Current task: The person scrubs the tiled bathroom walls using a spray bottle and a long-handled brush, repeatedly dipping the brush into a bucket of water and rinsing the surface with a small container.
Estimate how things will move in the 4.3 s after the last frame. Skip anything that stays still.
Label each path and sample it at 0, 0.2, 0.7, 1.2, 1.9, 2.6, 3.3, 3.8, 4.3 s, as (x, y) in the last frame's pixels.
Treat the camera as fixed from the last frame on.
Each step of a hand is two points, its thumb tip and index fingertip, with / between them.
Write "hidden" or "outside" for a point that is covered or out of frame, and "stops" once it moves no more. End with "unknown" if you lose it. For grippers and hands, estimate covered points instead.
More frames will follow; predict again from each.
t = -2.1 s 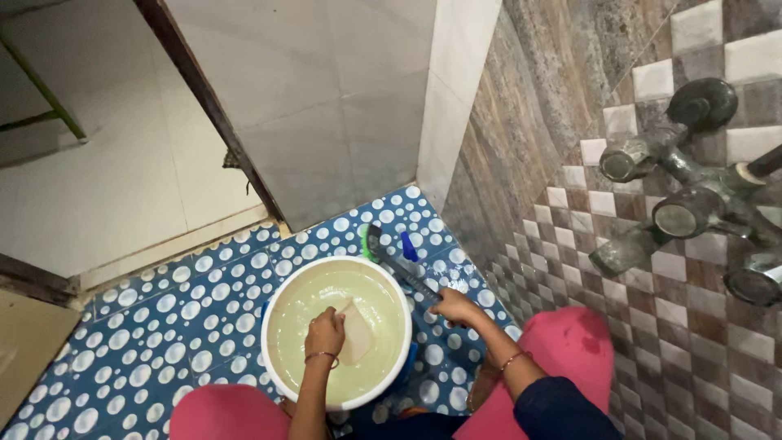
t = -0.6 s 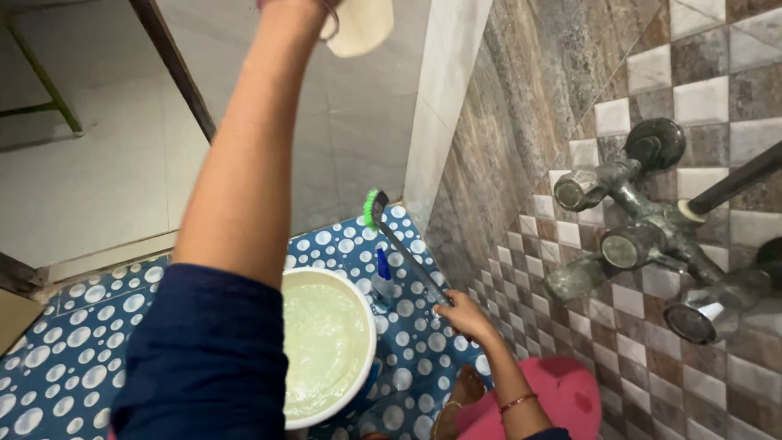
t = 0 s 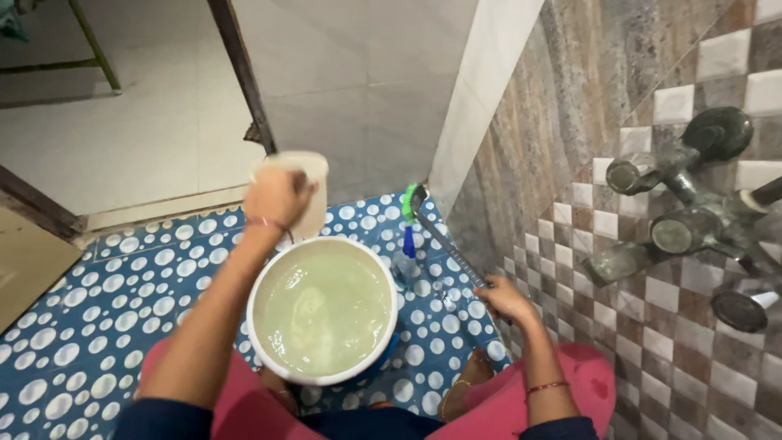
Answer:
translucent plastic mug: (301, 193) (321, 276) (324, 287) (344, 290) stops
long-handled brush with green bristles: (442, 240) (456, 247) (486, 228) (483, 234) (481, 268) (476, 276) (470, 263) (477, 271) (469, 264)
spray bottle with blue nozzle: (408, 253) (408, 253) (408, 253) (408, 253) (432, 243) (435, 224) (430, 214) (331, 233) (322, 218)
left hand: (316, 185)/(304, 188) (336, 264)/(328, 266) (342, 301)/(337, 293) (439, 278)/(400, 251) (439, 263)/(426, 242) (449, 241)/(436, 241) (446, 229)/(437, 226) (354, 243)/(337, 221) (363, 223)/(351, 206)
right hand: (475, 290)/(477, 286) (488, 291)/(492, 290) (516, 280)/(518, 279) (513, 281)/(519, 281) (511, 314)/(521, 310) (503, 321)/(511, 317) (481, 307)/(482, 302) (480, 307)/(484, 302) (473, 299)/(478, 298)

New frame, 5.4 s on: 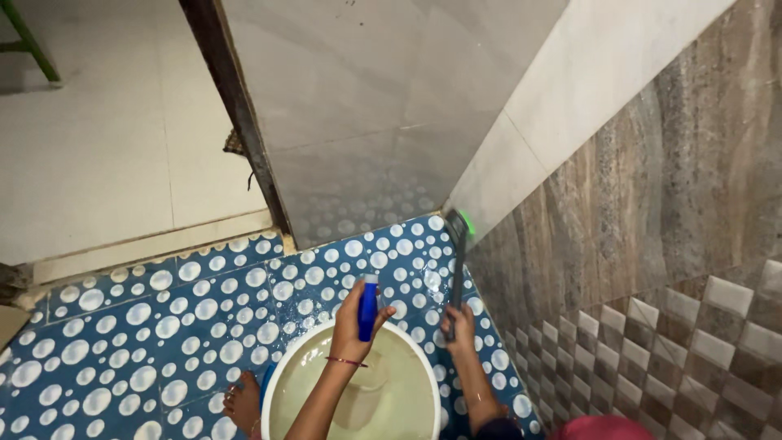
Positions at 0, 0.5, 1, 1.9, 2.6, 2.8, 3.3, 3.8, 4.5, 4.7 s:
long-handled brush with green bristles: (458, 269) (462, 276) (466, 279) (461, 255) (465, 283) (455, 253) (457, 272) (466, 281) (458, 256) (470, 277)
right hand: (447, 302)/(454, 299) (450, 302)/(457, 301) (456, 304)/(459, 305) (444, 297)/(453, 294) (449, 301)/(450, 303) (443, 284)/(449, 283) (444, 294)/(446, 298) (449, 308)/(457, 307) (447, 286)/(455, 287) (459, 317)/(466, 317)

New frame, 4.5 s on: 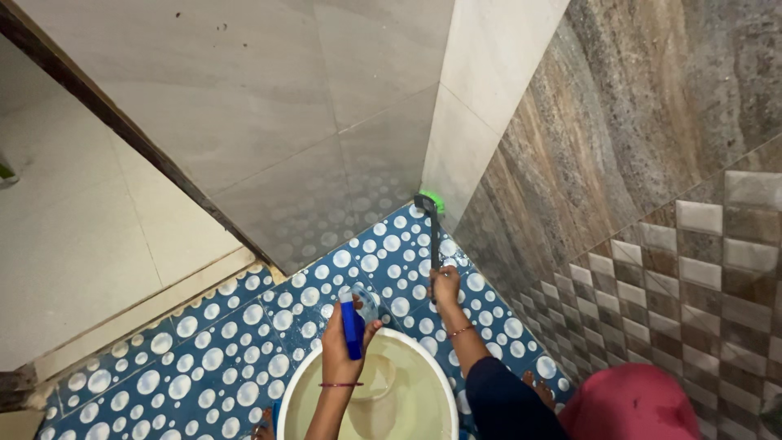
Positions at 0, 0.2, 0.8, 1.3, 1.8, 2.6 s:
long-handled brush with green bristles: (435, 240) (452, 257) (448, 267) (447, 210) (433, 228) (431, 233)
right hand: (431, 272)/(440, 271) (450, 300)/(458, 298) (443, 292)/(453, 288) (456, 263)/(468, 266) (442, 257)/(448, 262) (441, 256)/(437, 265)

